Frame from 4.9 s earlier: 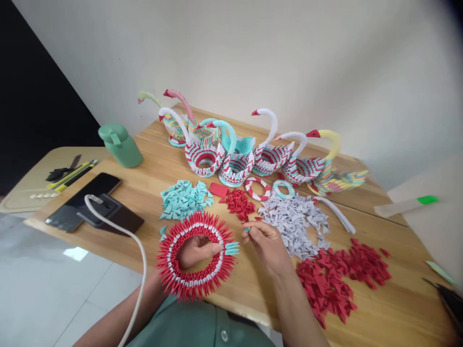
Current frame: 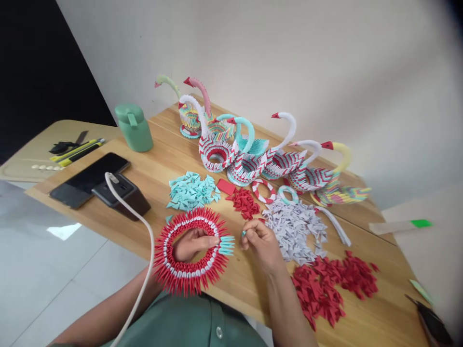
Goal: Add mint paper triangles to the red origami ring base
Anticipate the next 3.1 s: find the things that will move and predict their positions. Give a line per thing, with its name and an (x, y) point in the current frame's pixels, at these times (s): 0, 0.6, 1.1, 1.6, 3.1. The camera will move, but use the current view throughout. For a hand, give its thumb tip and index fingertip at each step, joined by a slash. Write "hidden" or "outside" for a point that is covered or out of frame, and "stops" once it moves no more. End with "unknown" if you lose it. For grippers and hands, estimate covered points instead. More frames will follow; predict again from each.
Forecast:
mint paper triangle: (244, 233) (239, 238) (238, 240) (235, 242) (233, 242)
right hand: (246, 231)/(243, 232) (242, 235)/(239, 237) (241, 237)/(238, 239) (237, 240)/(238, 241) (235, 239)/(237, 240)

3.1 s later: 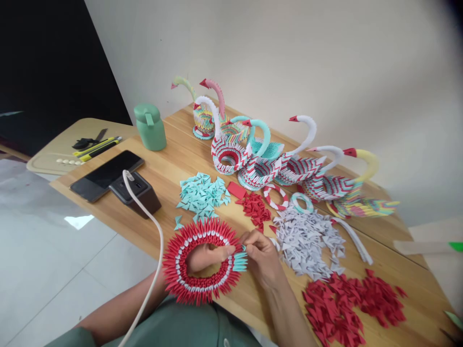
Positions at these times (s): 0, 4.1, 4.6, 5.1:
mint paper triangle: hidden (250, 230) (255, 230) (261, 232)
right hand: (246, 246)/(247, 247) (253, 231)/(250, 225) (253, 231)/(252, 227) (254, 232)/(253, 229)

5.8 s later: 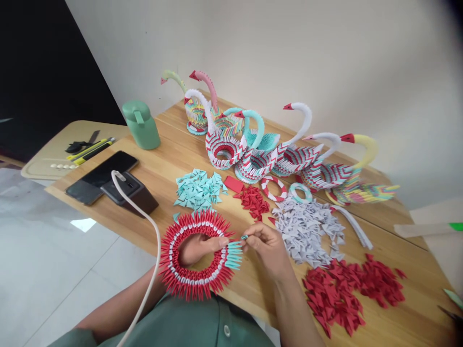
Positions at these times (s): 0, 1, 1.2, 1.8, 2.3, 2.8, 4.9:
mint paper triangle: (245, 237) (242, 241) (240, 242) (240, 241) (241, 241) (239, 247) (240, 247)
left hand: (231, 237)/(235, 249) (229, 243)/(234, 254) (231, 243)/(230, 257) unknown
right hand: (245, 236)/(244, 236) (244, 239)/(244, 240) (241, 240)/(242, 241) (242, 238)/(245, 241) (241, 239)/(246, 244) (241, 247)/(243, 249) (237, 242)/(242, 249)

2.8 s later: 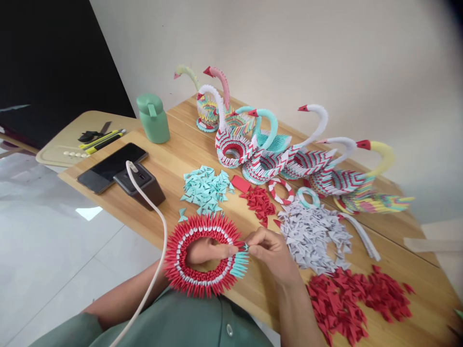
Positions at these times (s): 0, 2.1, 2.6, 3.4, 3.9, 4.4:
red and white origami ring: (204, 254) (207, 254) (213, 248) (242, 204) (235, 209) (245, 217)
left hand: (240, 249)/(231, 257) (232, 245)/(226, 252) (244, 230)/(239, 245) (225, 212)/(235, 197) (244, 228)/(244, 214) (231, 273)/(247, 273)
right hand: (247, 247)/(249, 249) (243, 241)/(247, 250) (253, 241)/(250, 252) (268, 226)/(255, 222) (267, 230)/(257, 225) (266, 243)/(263, 237)

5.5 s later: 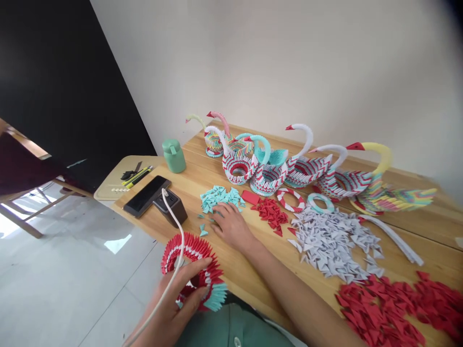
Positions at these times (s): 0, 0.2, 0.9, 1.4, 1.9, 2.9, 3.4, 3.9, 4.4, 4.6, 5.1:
red and white origami ring: (192, 271) (212, 257) (235, 239) (248, 241) (250, 242) (243, 243) (243, 244) (243, 245) (242, 245) (237, 237) (241, 239)
mint paper triangle: hidden hidden hidden (292, 256) (295, 264) (280, 266) (279, 269) (276, 271) (273, 271) (266, 260) (268, 264)
bunch of mint paper triangles: (225, 204) (240, 230) (270, 234) stops
left hand: (201, 288)/(205, 260) (225, 273)/(234, 246) (250, 251)/(258, 237) (259, 255)/(266, 244) (263, 259)/(274, 256) (261, 267)/(264, 260) (260, 267)/(263, 262) (258, 268)/(265, 265) (259, 268)/(265, 263) (258, 259)/(263, 255) (259, 262)/(265, 259)
right hand: (212, 225)/(209, 219) (239, 234)/(234, 230) (277, 252)/(275, 252) (292, 258)/(285, 248) (298, 263)/(295, 261) (285, 265)/(281, 267) (281, 267)/(280, 269) (276, 268)/(277, 272) (274, 268)/(275, 272) (271, 260)/(271, 265) (272, 263)/(274, 266)

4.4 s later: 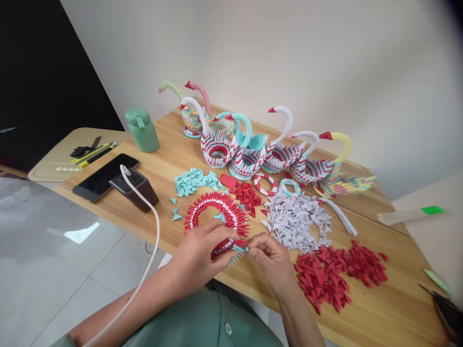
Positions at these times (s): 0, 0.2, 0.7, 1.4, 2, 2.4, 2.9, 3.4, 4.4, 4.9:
red and white origami ring: (216, 227) (212, 218) (215, 221) (213, 215) (213, 215) (212, 216) (197, 212) (205, 222) (214, 228) (216, 229)
mint paper triangle: (245, 249) (239, 239) (241, 242) (240, 235) (237, 236) (233, 234) hidden hidden hidden hidden
mint paper triangle: hidden hidden hidden hidden hidden hidden hidden (242, 238) (262, 240) (257, 248)
left hand: (232, 247)/(238, 242) (231, 238)/(237, 234) (232, 241)/(238, 238) (233, 236)/(236, 231) (232, 236)/(236, 233) (229, 236)/(234, 230) (214, 231)/(219, 224) (220, 241)/(225, 235) (228, 247)/(235, 242) (232, 251)/(238, 247)
right hand: (246, 246)/(246, 249) (244, 239)/(244, 243) (245, 241)/(247, 244) (241, 235)/(238, 243) (236, 235)/(235, 240) (238, 233)/(237, 240) (268, 238)/(262, 237) (247, 237)/(245, 240) (259, 241)/(252, 231) (258, 245)/(257, 244)

